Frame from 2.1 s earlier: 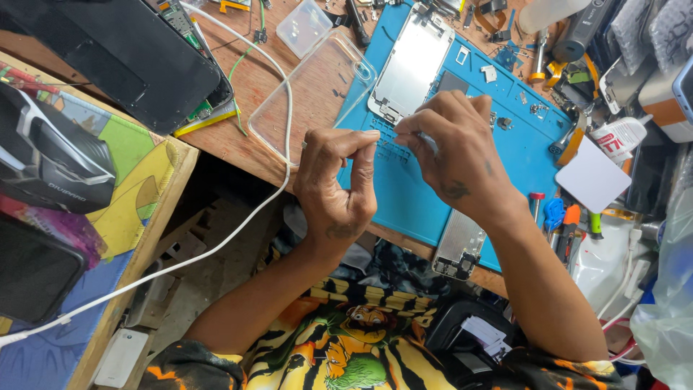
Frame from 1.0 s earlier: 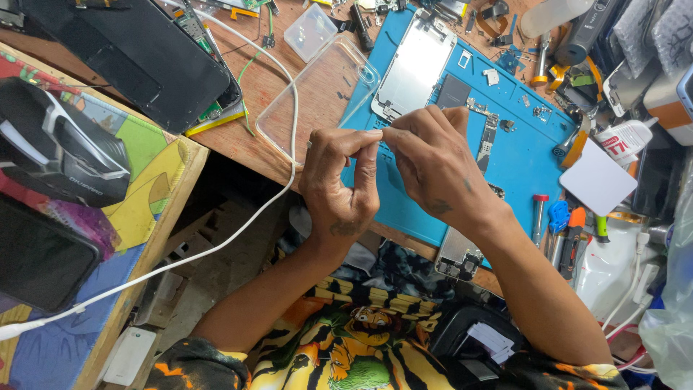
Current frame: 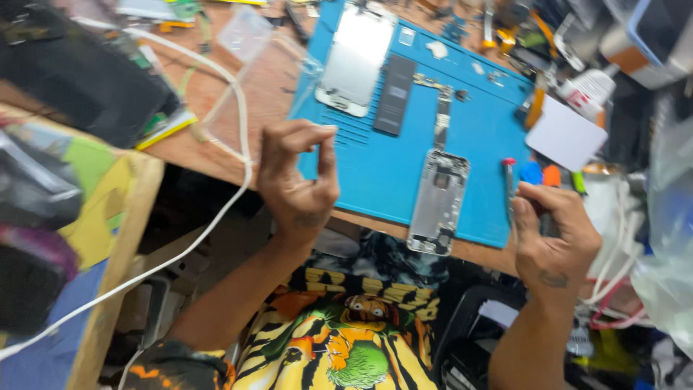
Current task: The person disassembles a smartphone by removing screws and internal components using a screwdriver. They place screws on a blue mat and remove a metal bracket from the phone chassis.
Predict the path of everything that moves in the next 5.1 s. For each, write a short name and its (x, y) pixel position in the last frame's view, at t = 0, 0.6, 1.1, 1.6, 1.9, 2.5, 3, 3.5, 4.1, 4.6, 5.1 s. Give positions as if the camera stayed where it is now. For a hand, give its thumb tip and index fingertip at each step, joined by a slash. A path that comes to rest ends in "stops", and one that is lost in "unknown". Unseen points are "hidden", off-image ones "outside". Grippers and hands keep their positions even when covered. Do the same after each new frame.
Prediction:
silver precision screwdriver with red cap: (510, 186) (516, 184) (536, 202) (547, 228) (521, 176) (531, 183) (548, 243) (497, 335) (538, 291) (569, 277) (555, 261)
open silver phone chassis: (439, 203) (439, 203) (435, 200) (442, 211) (440, 222) (459, 214) (459, 214) (459, 214) (459, 214) (461, 213) (473, 192)
left hand: (332, 137)/(329, 129) (435, 257)/(432, 226) (418, 255)/(417, 236) (427, 269)/(425, 249) (422, 282)/(422, 261) (421, 239)/(418, 227) (416, 213)/(413, 210) (388, 313)/(363, 301) (387, 296)/(374, 291) (428, 261)/(439, 246) (431, 238)/(443, 230)
right hand: (517, 197)/(524, 191) (511, 203)/(527, 188) (517, 205)/(528, 204) (522, 219)/(540, 219) (513, 176)/(517, 172) (525, 172)/(528, 189) (530, 222)/(530, 238) (476, 327)/(472, 314) (503, 278)/(507, 269) (562, 278)/(539, 249) (527, 251)/(590, 249)

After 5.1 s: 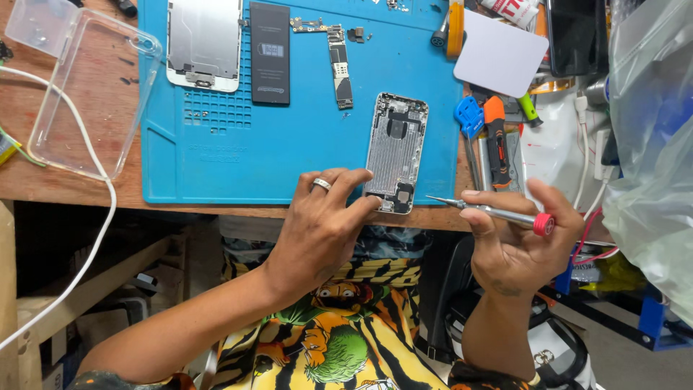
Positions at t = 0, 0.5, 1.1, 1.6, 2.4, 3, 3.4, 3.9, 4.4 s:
silver precision screwdriver with red cap: (498, 213) (489, 200) (478, 196) (469, 195) (457, 190) stops
left hand: (363, 213)/(373, 202) (406, 218)/(408, 192) (387, 220)/(417, 193) (387, 221)/(416, 192) (392, 222)/(416, 191) (398, 222)/(417, 193) (396, 221)/(416, 193) (394, 221)/(414, 191) (400, 218)/(408, 200)
right hand: (468, 207)/(535, 191) (466, 200)/(565, 180) (452, 197)/(537, 175) (444, 194)/(519, 166) (441, 197)/(485, 167) (448, 210)/(483, 177) (459, 206)/(490, 186) stops

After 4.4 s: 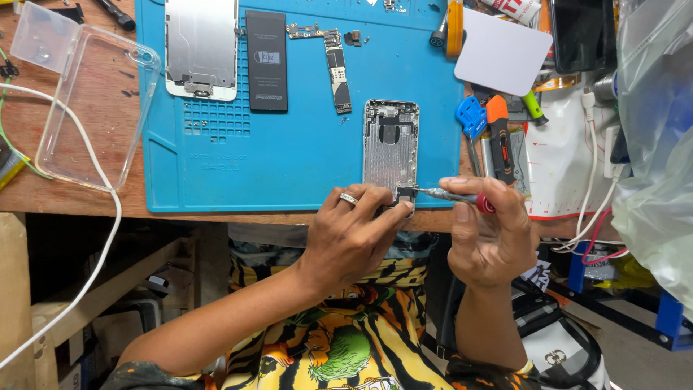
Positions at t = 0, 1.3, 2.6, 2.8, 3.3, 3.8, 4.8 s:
silver precision screwdriver with red cap: (457, 197) (468, 195) (510, 199) (507, 205) (493, 202) stops
open silver phone chassis: (390, 156) (392, 155) (393, 159) (404, 161) stops
left hand: (399, 221)/(407, 203) (394, 216)/(394, 207) (405, 207)/(409, 198) (398, 133)/(402, 137) (401, 73)/(402, 78) (386, 80)/(406, 70) (386, 61)/(398, 53)
right hand: (460, 205)/(487, 184) (460, 198)/(515, 176) (513, 204)/(586, 184) (510, 209)/(578, 192) (498, 206)/(550, 190) stops

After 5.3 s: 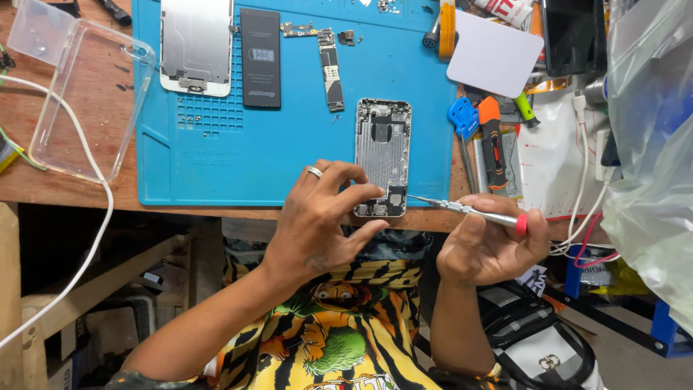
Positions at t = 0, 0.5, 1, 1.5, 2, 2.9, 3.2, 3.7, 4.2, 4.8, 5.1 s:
silver precision screwdriver with red cap: (474, 212) (440, 203) (431, 199) (424, 197) (422, 206) (439, 198) (457, 198) (476, 196) stops
left hand: (383, 225)/(375, 198) (377, 223)/(368, 201) (376, 221)/(369, 200) (377, 220)/(370, 200) (378, 219)/(371, 198) (382, 222)/(372, 200) (383, 205)/(377, 187) (385, 190)/(377, 186) (372, 69)/(375, 75) (383, 80)/(383, 76) (393, 70)/(387, 78)
right hand: (475, 218)/(538, 210) (435, 207)/(489, 195) (420, 200)/(466, 189) (421, 198)/(435, 180) (415, 215)/(442, 206) (442, 200)/(480, 182) (463, 204)/(512, 187) (484, 205)/(540, 189) (495, 204)/(541, 191) (490, 203)/(535, 188) (489, 202)/(532, 187)

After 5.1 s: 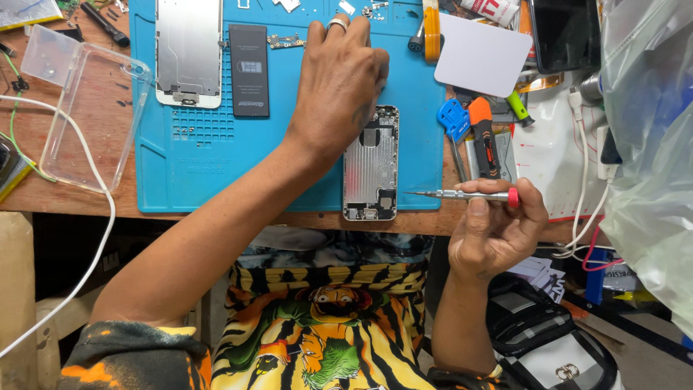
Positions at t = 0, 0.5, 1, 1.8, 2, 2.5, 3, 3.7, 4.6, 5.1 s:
silver precision screwdriver with red cap: (468, 195) (467, 194) (468, 194) (466, 193) (469, 193) (450, 208) (421, 216) (407, 213) (393, 205) (389, 216)
left hand: (378, 74)/(372, 81) (350, 40)/(361, 40) (363, 56)/(367, 54) (348, 51)/(351, 56) (349, 90)/(343, 92) (360, 234)/(350, 192) (361, 222)/(353, 199) stops
right hand: (478, 201)/(520, 185) (479, 199)/(521, 182) (480, 198)/(521, 180) (481, 198)/(523, 177) (482, 198)/(524, 181) (459, 217)/(511, 204) (423, 222)/(462, 207) (409, 215)/(440, 202) (405, 200)/(403, 189) (389, 221)/(413, 206)

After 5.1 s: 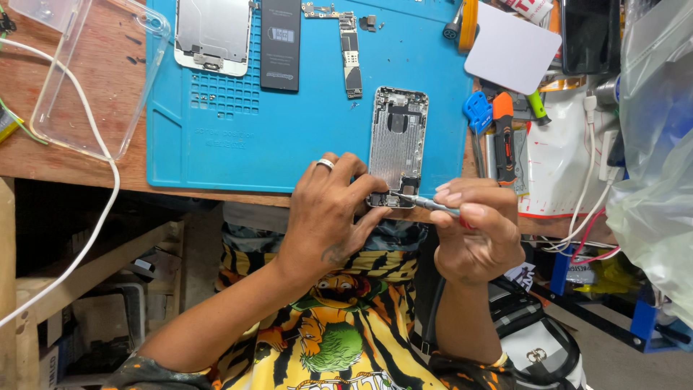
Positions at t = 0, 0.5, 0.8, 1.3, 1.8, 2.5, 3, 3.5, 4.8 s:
silver precision screwdriver with red cap: (437, 207) (440, 196) (447, 196) (469, 200) (497, 199) (503, 199) (501, 200) (512, 201) (466, 211)
left hand: (387, 209)/(378, 186) (387, 213)/(379, 186) (386, 212)/(380, 188) (398, 202)/(390, 194) (393, 89)/(378, 96) (357, 61)/(364, 72) (362, 67)/(380, 68) (413, 217)/(410, 169) (401, 214)/(410, 170)
right hand: (433, 213)/(470, 198) (433, 212)/(483, 188) (444, 203)/(501, 183) (467, 206)/(529, 190) (495, 204)/(562, 192) (505, 203)/(567, 191) (504, 203)/(563, 191) (506, 202)/(539, 174) (459, 215)/(504, 200)

